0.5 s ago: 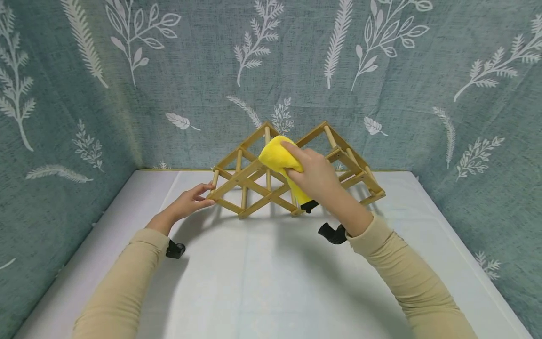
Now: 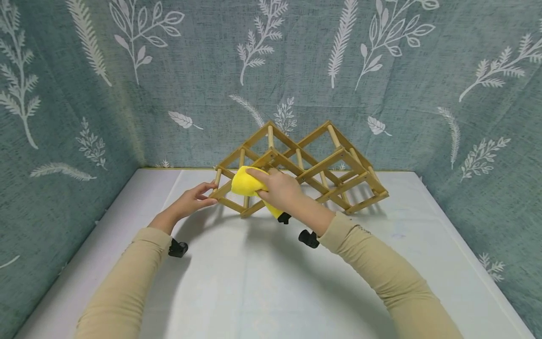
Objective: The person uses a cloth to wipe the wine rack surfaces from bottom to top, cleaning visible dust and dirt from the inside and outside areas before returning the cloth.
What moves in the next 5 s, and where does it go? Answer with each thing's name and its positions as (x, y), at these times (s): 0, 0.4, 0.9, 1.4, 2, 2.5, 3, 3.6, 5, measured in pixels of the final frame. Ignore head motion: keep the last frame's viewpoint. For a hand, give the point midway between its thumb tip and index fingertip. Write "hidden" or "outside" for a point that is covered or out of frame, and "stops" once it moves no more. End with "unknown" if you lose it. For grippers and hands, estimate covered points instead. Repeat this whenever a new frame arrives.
yellow cloth with black edge: (256, 187) (290, 163) (372, 168) (399, 209) (397, 210) (377, 198) (370, 194) (365, 176) (352, 158)
right hand: (246, 180) (283, 150) (365, 150) (393, 191) (390, 193) (369, 181) (363, 175) (358, 156) (340, 144)

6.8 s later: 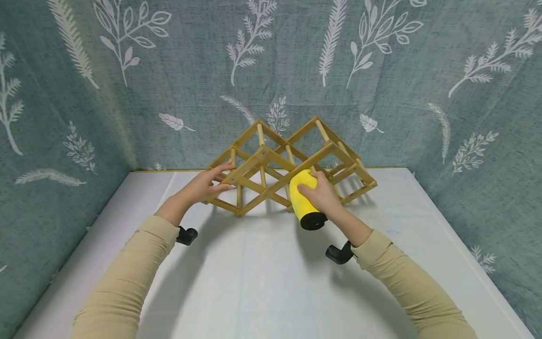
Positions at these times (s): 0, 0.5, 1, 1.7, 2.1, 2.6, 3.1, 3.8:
yellow cloth with black edge: (305, 198) (278, 180) (295, 187) (332, 209) (310, 200) (326, 212) (313, 200) (346, 218)
right hand: (296, 179) (270, 162) (285, 167) (317, 191) (300, 186) (314, 194) (304, 185) (333, 201)

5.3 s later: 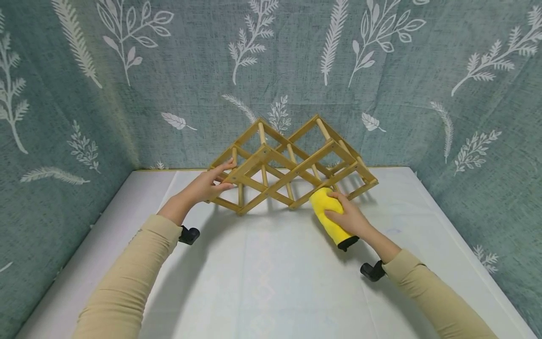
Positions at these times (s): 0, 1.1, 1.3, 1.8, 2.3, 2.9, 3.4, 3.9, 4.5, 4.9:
yellow cloth with black edge: (332, 217) (308, 224) (304, 223) (283, 223) (293, 221) (273, 212) (252, 201) (265, 210) (265, 234) (264, 209)
left hand: (230, 175) (208, 189) stops
right hand: (318, 202) (296, 209) (292, 208) (270, 208) (281, 204) (261, 194) (242, 185) (253, 190) (252, 213) (256, 192)

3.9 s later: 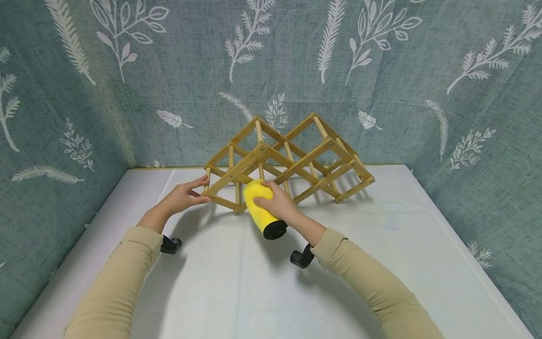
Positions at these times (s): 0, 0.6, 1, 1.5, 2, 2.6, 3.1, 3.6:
yellow cloth with black edge: (263, 208) (262, 232) (261, 208) (264, 222) (262, 197) (246, 194) (280, 201) (326, 208)
right hand: (250, 188) (249, 212) (253, 191) (251, 204) (253, 183) (240, 176) (272, 182) (314, 190)

